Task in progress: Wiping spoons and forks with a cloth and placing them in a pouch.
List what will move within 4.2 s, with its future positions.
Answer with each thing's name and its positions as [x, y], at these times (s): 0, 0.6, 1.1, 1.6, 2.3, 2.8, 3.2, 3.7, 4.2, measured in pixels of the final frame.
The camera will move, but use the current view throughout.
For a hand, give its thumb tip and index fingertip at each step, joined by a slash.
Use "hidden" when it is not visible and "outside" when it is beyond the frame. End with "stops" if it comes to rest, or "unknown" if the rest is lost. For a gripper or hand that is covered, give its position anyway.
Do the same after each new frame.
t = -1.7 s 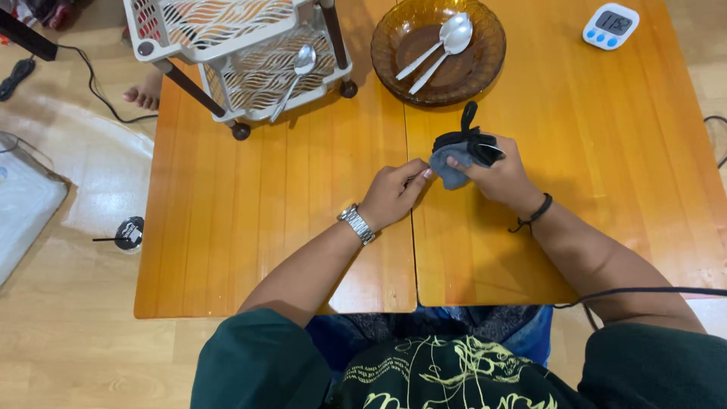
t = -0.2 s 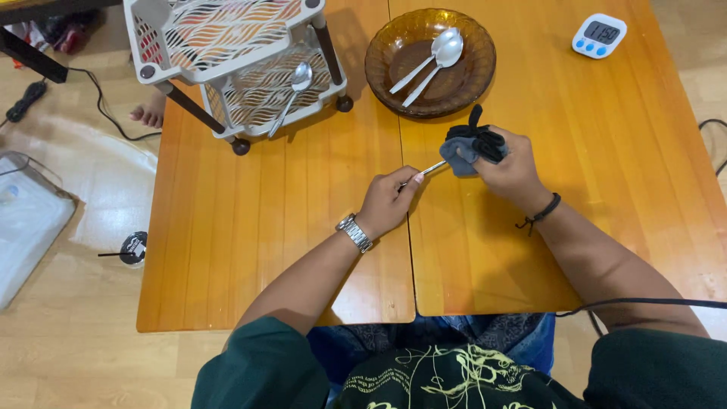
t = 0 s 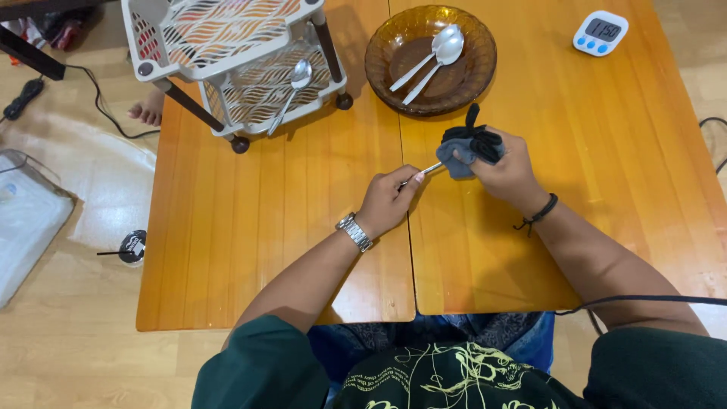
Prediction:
metal spoon: [448, 160] [450, 165] [447, 162] [447, 156] [442, 163] [442, 169] [441, 174] [447, 166] [449, 157]
gray and black cloth: [467, 149] [452, 164] [470, 146] [481, 141] [465, 157] [466, 160] [464, 162] [473, 148] [486, 139]
right hand: [457, 151]/[452, 143] [443, 172]/[441, 161] [458, 152]/[461, 138] [483, 145]/[484, 126] [463, 164]/[465, 136] [464, 166]/[459, 147] [455, 169]/[455, 155] [459, 151]/[464, 138] [474, 141]/[480, 132]

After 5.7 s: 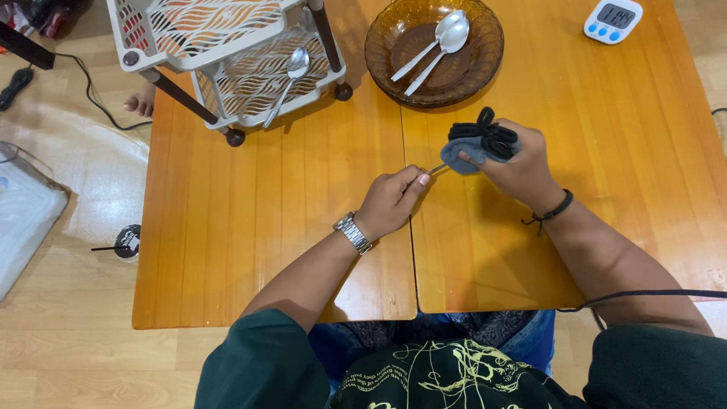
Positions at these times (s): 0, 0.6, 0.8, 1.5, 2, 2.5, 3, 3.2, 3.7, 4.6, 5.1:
metal spoon: [451, 164] [451, 155] [448, 157] [447, 158] [454, 143] [465, 157] [468, 158] [478, 157] [478, 151] [449, 213] [380, 237]
gray and black cloth: [477, 144] [483, 137] [472, 142] [476, 142] [499, 131] [487, 139] [479, 144] [454, 165] [458, 167] [439, 174] [428, 178]
left hand: [426, 179]/[424, 188] [425, 174]/[425, 180] [422, 174]/[422, 182] [423, 173]/[423, 180] [410, 164]/[409, 169] [423, 184]/[426, 190] [424, 182]/[425, 194] [429, 185]/[429, 197] [434, 205]/[427, 193] [445, 214]/[450, 199] [408, 221]/[397, 236]
right hand: [462, 154]/[473, 140] [469, 141]/[474, 125] [460, 144]/[456, 131] [467, 145]/[479, 126] [499, 133]/[503, 114] [474, 142]/[473, 133] [466, 146]/[466, 142] [444, 174]/[442, 165] [460, 164]/[446, 159] [432, 213]/[434, 197] [430, 188]/[428, 161]

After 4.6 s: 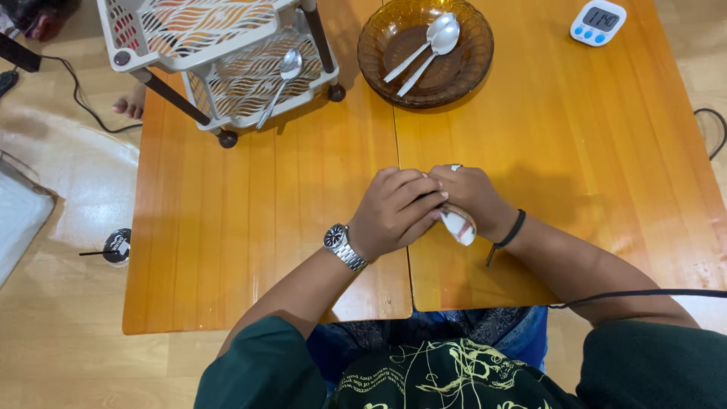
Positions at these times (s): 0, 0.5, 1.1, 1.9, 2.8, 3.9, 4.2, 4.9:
metal spoon: [443, 211] [376, 235] [406, 161] [409, 176] [408, 183] [419, 134] [420, 135] [415, 140]
gray and black cloth: [433, 172] [423, 176] [442, 146] [445, 156] [436, 175] [461, 122] [460, 123] [451, 130]
left hand: [439, 212]/[444, 197] [403, 219]/[392, 234] [399, 164]/[401, 159] [408, 178]/[405, 183] [409, 191]/[403, 190] [385, 145]/[380, 147] stops
right hand: [427, 212]/[428, 195] [425, 187]/[423, 160] [431, 183]/[425, 137] [454, 165]/[444, 145] [428, 186]/[429, 170] [447, 124]/[453, 116] [446, 128]/[450, 114] [437, 136]/[443, 125]

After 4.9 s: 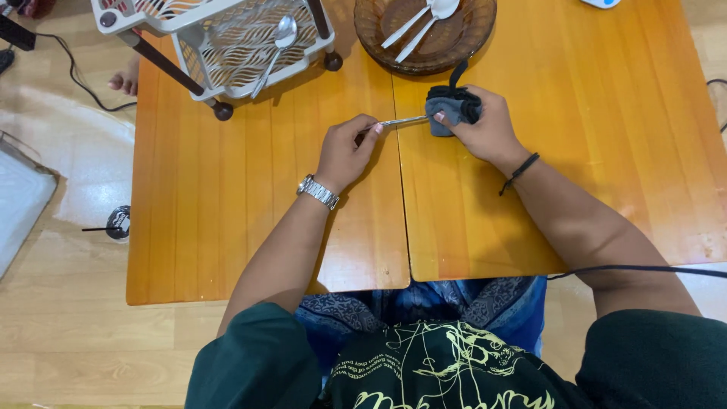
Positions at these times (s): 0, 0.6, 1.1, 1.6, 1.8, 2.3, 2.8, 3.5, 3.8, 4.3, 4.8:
metal spoon: [413, 119] [419, 125] [418, 122] [416, 119] [419, 118] [414, 115] [413, 120] [414, 132] [430, 144] [427, 128] [425, 141]
gray and black cloth: [452, 109] [457, 111] [455, 110] [452, 109] [454, 109] [449, 106] [449, 109] [444, 119] [458, 123] [465, 109] [453, 125]
left hand: [381, 126]/[378, 127] [388, 131]/[386, 134] [387, 129]/[385, 133] [386, 124]/[383, 126] [387, 120]/[384, 122] [384, 121]/[380, 121] [382, 129]/[380, 130] [387, 136]/[385, 136] [407, 163]/[410, 159] [397, 149]/[400, 153] [400, 154]/[404, 156]
right hand: [436, 115]/[443, 104] [441, 120]/[446, 107] [440, 120]/[444, 102] [436, 117]/[446, 106] [438, 117]/[446, 106] [434, 114]/[442, 102] [434, 119]/[439, 102] [429, 130]/[433, 113] [444, 132]/[442, 117] [457, 112]/[464, 92] [440, 132]/[438, 119]

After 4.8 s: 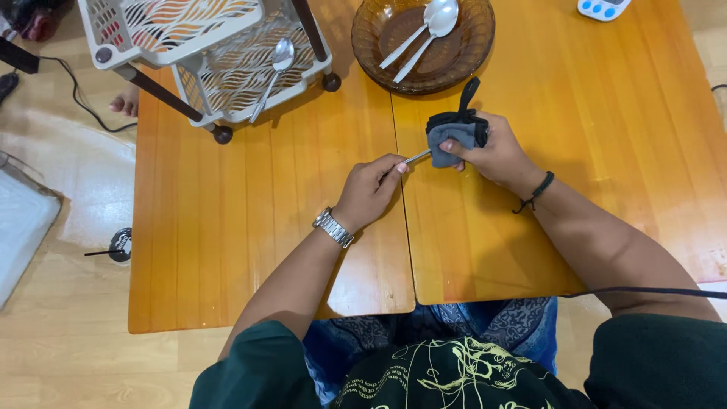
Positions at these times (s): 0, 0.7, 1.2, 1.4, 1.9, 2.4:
gray and black cloth: [456, 136] [456, 135] [474, 123] [474, 120] [457, 134] [475, 124]
right hand: [442, 144]/[441, 131] [444, 143]/[440, 130] [460, 129]/[463, 108] [460, 125]/[473, 101] [445, 141]/[446, 127] [458, 130]/[462, 108]

